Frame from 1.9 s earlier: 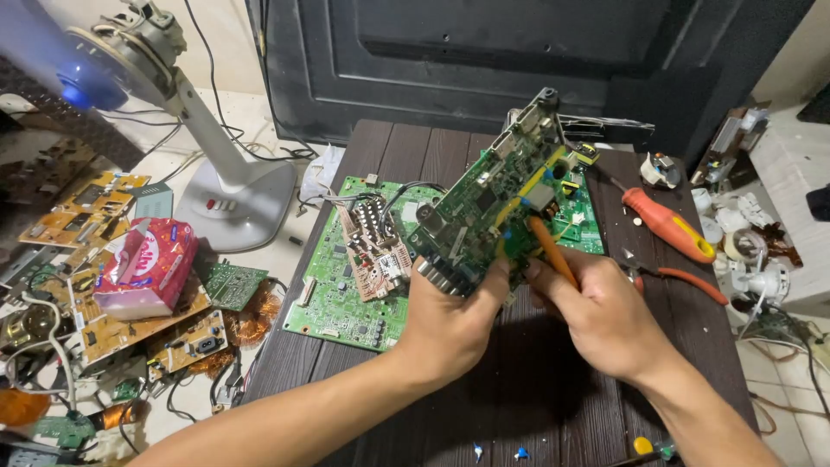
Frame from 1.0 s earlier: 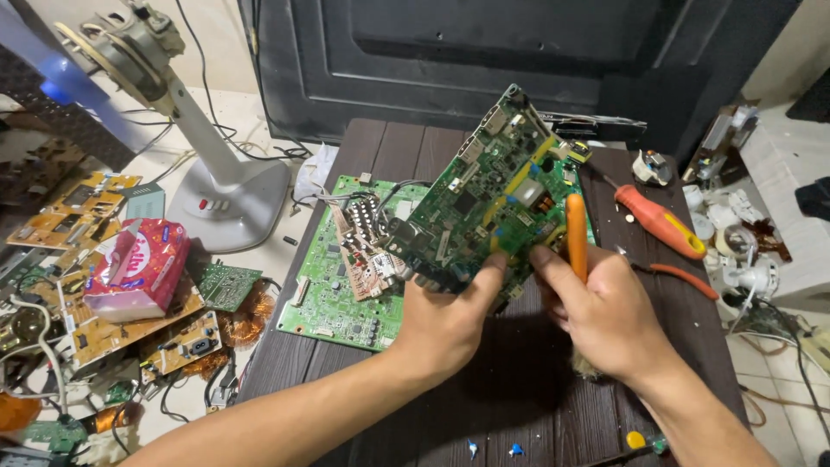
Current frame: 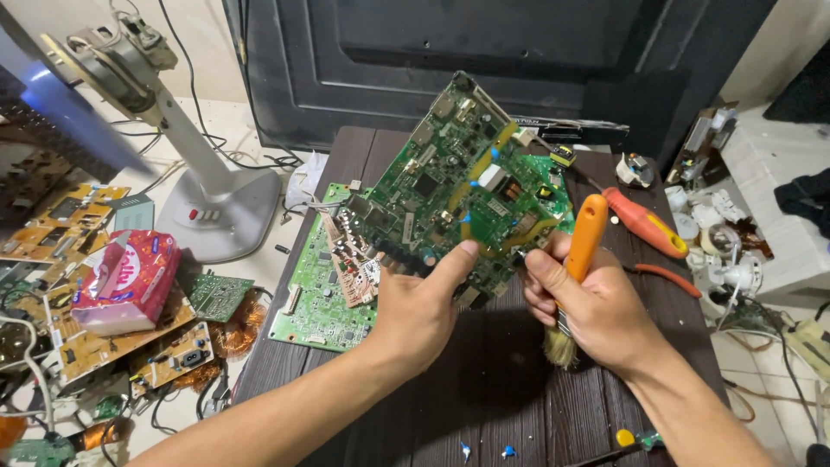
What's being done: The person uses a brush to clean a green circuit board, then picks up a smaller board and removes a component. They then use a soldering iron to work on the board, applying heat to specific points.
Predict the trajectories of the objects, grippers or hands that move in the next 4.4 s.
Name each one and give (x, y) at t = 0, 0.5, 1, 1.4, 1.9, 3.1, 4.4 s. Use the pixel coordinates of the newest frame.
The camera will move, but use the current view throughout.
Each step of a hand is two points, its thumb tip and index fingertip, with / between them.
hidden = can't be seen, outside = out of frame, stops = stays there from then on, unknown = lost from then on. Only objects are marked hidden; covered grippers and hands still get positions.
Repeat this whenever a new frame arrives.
green circuit board with yellow markings: (456, 195) (472, 204) (514, 229) (490, 204) (458, 198) (467, 210) (494, 225)
orange-handled brush: (576, 272) (575, 267) (553, 271) (545, 277) (581, 282) (592, 269) (547, 273)
left hand: (474, 254)/(470, 218) (484, 260)/(491, 221) (496, 274)/(500, 214) (496, 266)/(502, 250) (526, 281)/(521, 241) (508, 276)/(502, 235) (493, 293)/(482, 303)
right hand: (531, 253)/(533, 285) (524, 265)/(530, 277) (523, 266)/(562, 295) (526, 284)/(540, 278) (533, 257)/(534, 239) (542, 270)/(537, 243) (525, 287)/(540, 282)

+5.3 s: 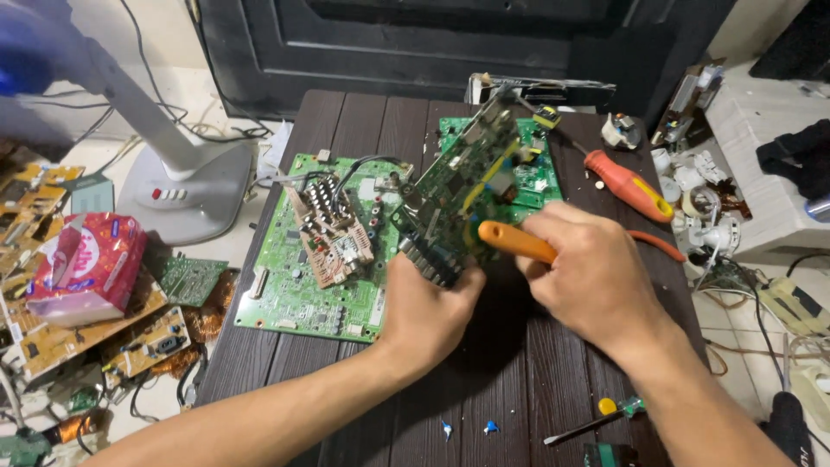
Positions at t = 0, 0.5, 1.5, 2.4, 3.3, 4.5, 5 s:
green circuit board with yellow markings: (467, 188) (421, 194) (423, 191) (427, 196) (365, 0) (389, 130) (389, 130)
orange-handled brush: (525, 244) (568, 266) (587, 256) (595, 228) (540, 312) (527, 314) (516, 313)
left hand: (476, 267)/(481, 277) (454, 243)/(400, 248) (456, 241)/(415, 233) (463, 251)/(417, 241) outside/(321, 1) (329, 205)/(318, 159) (322, 153)/(290, 165)
right hand: (539, 255)/(524, 248) (545, 283)/(510, 256) (523, 247)/(507, 225) (514, 232)/(524, 193) (484, 305)/(515, 288) (473, 308)/(514, 286) (472, 298)/(504, 275)

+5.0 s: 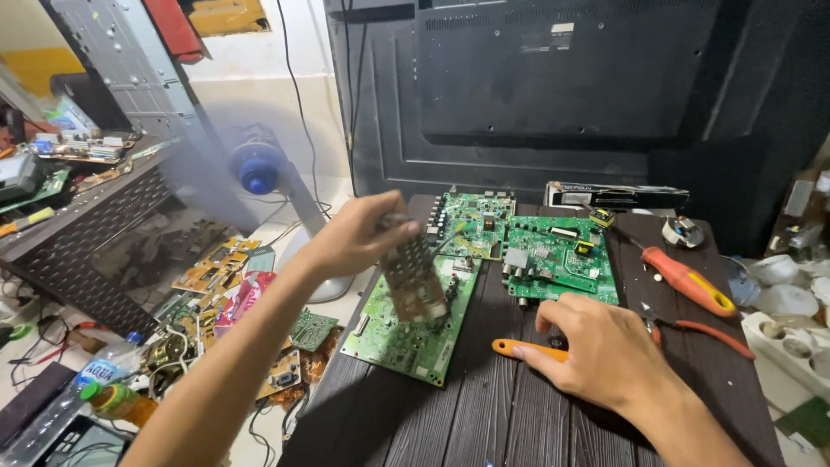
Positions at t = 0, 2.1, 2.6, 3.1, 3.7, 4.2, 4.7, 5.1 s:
orange-handled brush: (534, 350) (523, 311) stops
small brown and green circuit board with cables: (412, 272) (527, 253) (525, 262) (526, 260) (531, 254) (516, 284) (507, 283) (502, 287)
left hand: (414, 232)/(395, 238) (484, 276)/(514, 224) (484, 279)/(517, 231) (487, 280)/(519, 232) (514, 298)/(512, 219) (508, 297)/(526, 234) (493, 266)/(521, 231) (485, 261)/(524, 241)

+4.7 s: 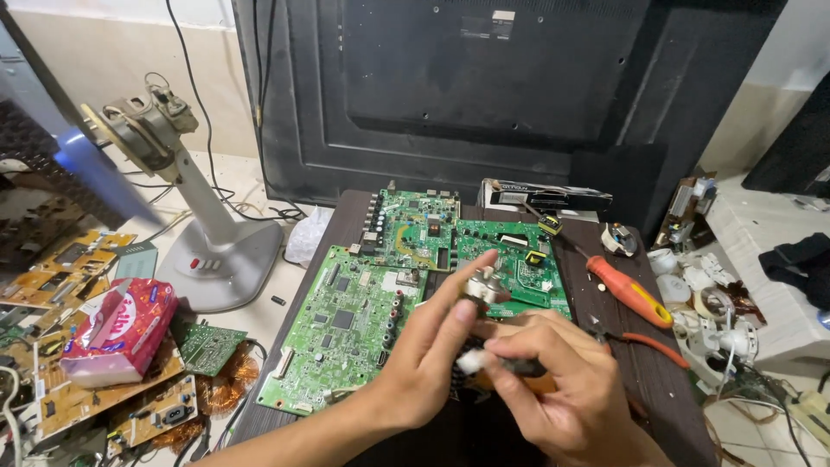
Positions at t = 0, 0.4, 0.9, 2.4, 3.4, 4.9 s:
small brown and green circuit board with cables: (480, 318) (472, 319) (474, 330) (496, 330) (488, 335) (484, 325)
left hand: (472, 305)/(497, 254) (456, 293)/(498, 264) (454, 308)/(503, 268) (480, 335)/(507, 277) (474, 318)/(511, 272) (469, 312)/(505, 277)
right hand: (489, 365)/(493, 355) (491, 343)/(490, 334) (509, 339)/(504, 319) (497, 338)/(507, 338) (547, 300)/(550, 292) (491, 337)/(494, 334)

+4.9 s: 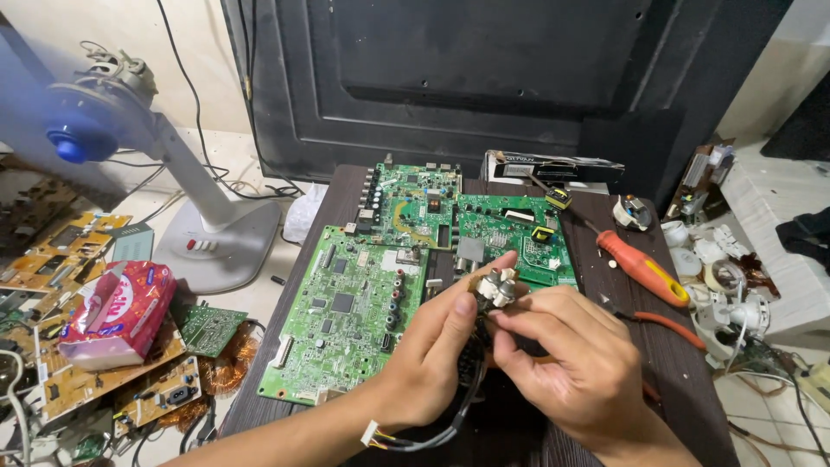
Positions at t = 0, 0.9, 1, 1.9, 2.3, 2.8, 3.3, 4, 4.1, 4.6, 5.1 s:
small brown and green circuit board with cables: (488, 311) (497, 318) (495, 317) (492, 339) (490, 337) (485, 321) (515, 334) (518, 336) (518, 337) (507, 330) (506, 327)
left hand: (471, 298)/(511, 257) (463, 331)/(517, 261) (461, 333)/(518, 263) (456, 351)/(529, 291) (455, 347)/(525, 288) (453, 315)/(505, 259) (491, 361)/(528, 278) (506, 372)/(528, 280) (510, 375)/(527, 281) (533, 377)/(499, 266) (518, 377)/(493, 259)
right hand: (496, 324)/(498, 320) (495, 347)/(512, 343) (495, 352)/(508, 351) (494, 360)/(506, 354) (496, 362)/(504, 352) (525, 327)/(529, 315) (530, 357)/(537, 312) (539, 361)/(536, 316) (546, 360)/(540, 316) (537, 361)/(553, 315) (542, 356)/(560, 318)

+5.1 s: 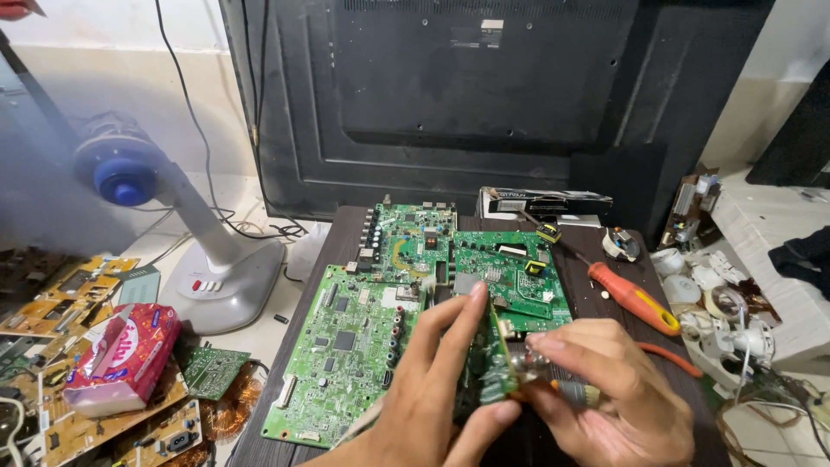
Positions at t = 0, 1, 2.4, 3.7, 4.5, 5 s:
small brown and green circuit board with cables: (495, 357) (505, 360) (267, 440) (523, 434) (525, 425) (535, 417)
light blue soldering iron: hidden hidden hidden outside outside (778, 426)
left hand: (509, 404)/(481, 293) (510, 392)/(512, 300) (281, 439)/(240, 375) outside/(543, 383) outside/(538, 373) (540, 455)/(533, 369)
right hand: (531, 383)/(544, 347) (533, 390)/(550, 354) (494, 265)/(467, 263) outside outside outside/(802, 415)

